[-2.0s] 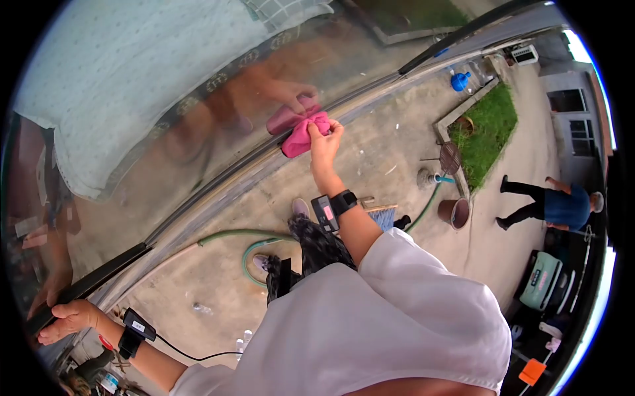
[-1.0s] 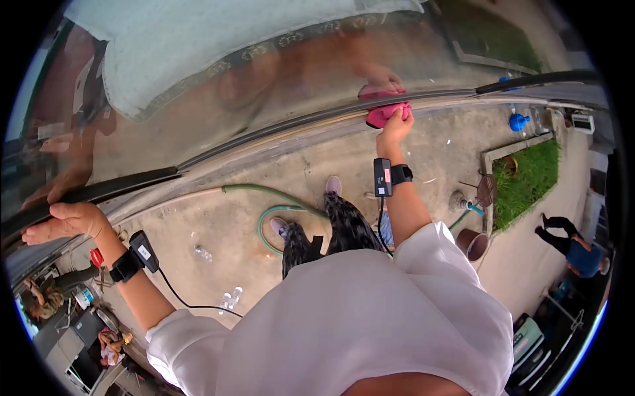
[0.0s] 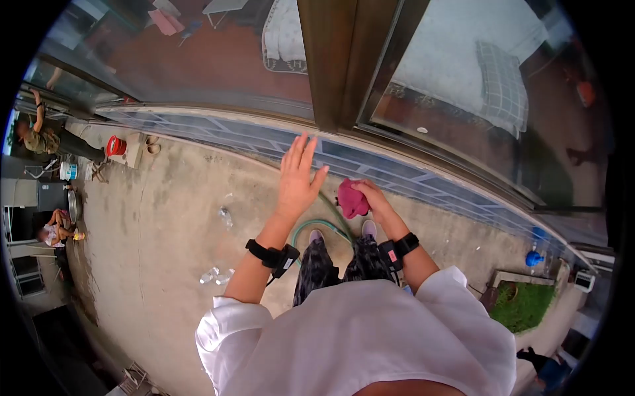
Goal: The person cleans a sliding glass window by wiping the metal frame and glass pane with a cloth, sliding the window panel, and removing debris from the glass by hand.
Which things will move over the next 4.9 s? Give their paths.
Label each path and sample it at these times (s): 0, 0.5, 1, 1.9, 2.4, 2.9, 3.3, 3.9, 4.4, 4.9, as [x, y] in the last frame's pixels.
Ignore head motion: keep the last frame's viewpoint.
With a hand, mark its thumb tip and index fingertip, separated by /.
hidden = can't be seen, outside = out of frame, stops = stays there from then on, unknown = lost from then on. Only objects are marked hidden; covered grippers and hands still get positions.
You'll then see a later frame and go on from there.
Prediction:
pink and gray cleaning cloth: [351, 199] [350, 216] [322, 218] hidden hidden hidden [343, 48] hidden hidden [393, 24]
left hand: [328, 168]/[316, 140] [353, 220]/[338, 198] [332, 212]/[329, 198] unknown
right hand: [352, 186]/[349, 183] [349, 214]/[348, 195] [328, 205]/[320, 197] unknown

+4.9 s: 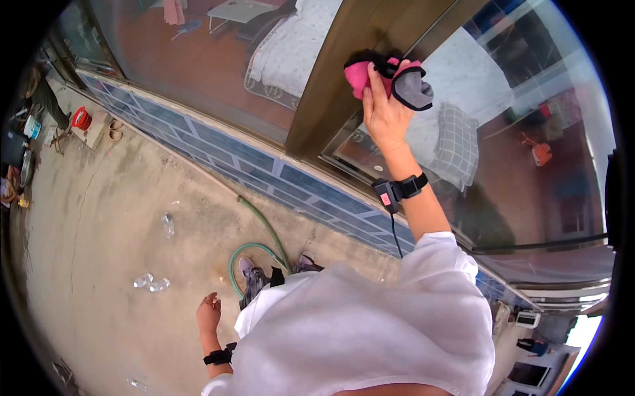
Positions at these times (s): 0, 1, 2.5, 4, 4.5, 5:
pink and gray cleaning cloth: [387, 79] [467, 90] [419, 146] [418, 151] [376, 145] [319, 177]
left hand: [218, 300]/[216, 293] [226, 312]/[223, 305] [217, 305]/[215, 298] [221, 302]/[219, 296] [230, 305]/[228, 300] [238, 324]/[236, 318]
right hand: [366, 88]/[369, 67] [431, 87]/[439, 72] [400, 141]/[416, 137] [409, 155]/[408, 146] [369, 149]/[361, 137] [327, 180]/[317, 173]

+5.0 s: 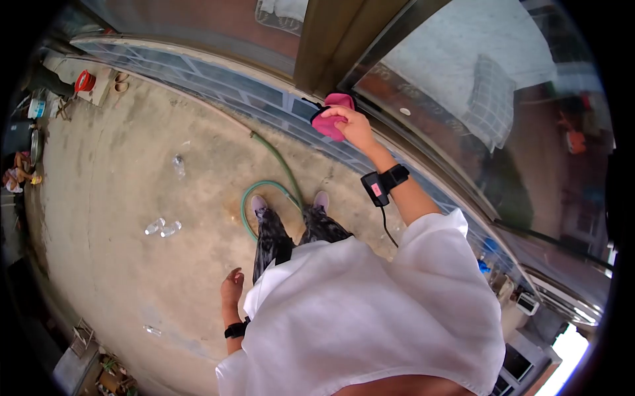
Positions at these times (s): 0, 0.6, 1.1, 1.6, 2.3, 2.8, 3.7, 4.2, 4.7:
pink and gray cleaning cloth: [332, 116] [346, 138] [344, 9] [320, 77] [239, 69] [255, 78] [245, 63] [287, 87] [214, 55]
left hand: [240, 275]/[239, 268] [232, 270]/[230, 263] [224, 280]/[222, 274] [194, 271]/[194, 266] [143, 154]/[144, 146] [130, 167]/[132, 161] [106, 120]/[110, 115] [97, 143]/[101, 138] [91, 119]/[95, 114]
right hand: [343, 121]/[330, 112] [351, 139]/[349, 127] [327, 19]/[314, 6] [321, 92]/[303, 74] [242, 72]/[255, 65] [266, 76]/[265, 71] [242, 57]/[255, 61] [290, 84]/[302, 82] [209, 51]/[223, 56]

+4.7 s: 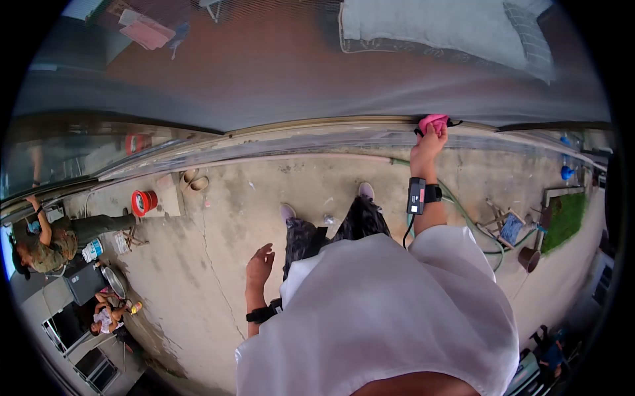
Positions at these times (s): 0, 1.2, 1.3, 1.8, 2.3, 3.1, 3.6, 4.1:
pink and gray cleaning cloth: [434, 125] [241, 142] [238, 144] [236, 153] [213, 147] [199, 154] hidden [210, 139]
left hand: [273, 254]/[271, 244] [202, 242]/[201, 234] [207, 243]/[207, 235] [180, 224]/[182, 216] [183, 213]/[184, 205] [186, 219]/[188, 210] [177, 211]/[178, 202] [170, 216]/[171, 207]
right hand: [429, 123]/[442, 124] [239, 142]/[249, 130] [239, 146]/[250, 132] [237, 149]/[244, 145] [216, 140]/[220, 127] [199, 156]/[203, 137] unknown

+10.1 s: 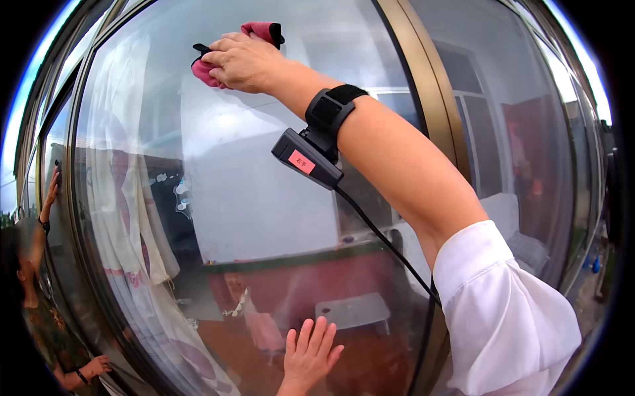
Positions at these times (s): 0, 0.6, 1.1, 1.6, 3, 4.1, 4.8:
pink and gray cleaning cloth: [236, 55] [223, 82] [217, 251] [414, 279] [429, 303] stops
left hand: [339, 345]/[329, 323] [340, 345]/[332, 323] [304, 395]/[311, 383] [179, 229]/[172, 218] [192, 93]/[191, 87] stops
right hand: [218, 67]/[214, 54] [200, 103]/[197, 81] [231, 281]/[208, 272] [402, 302]/[389, 287] [421, 328]/[410, 327] stops

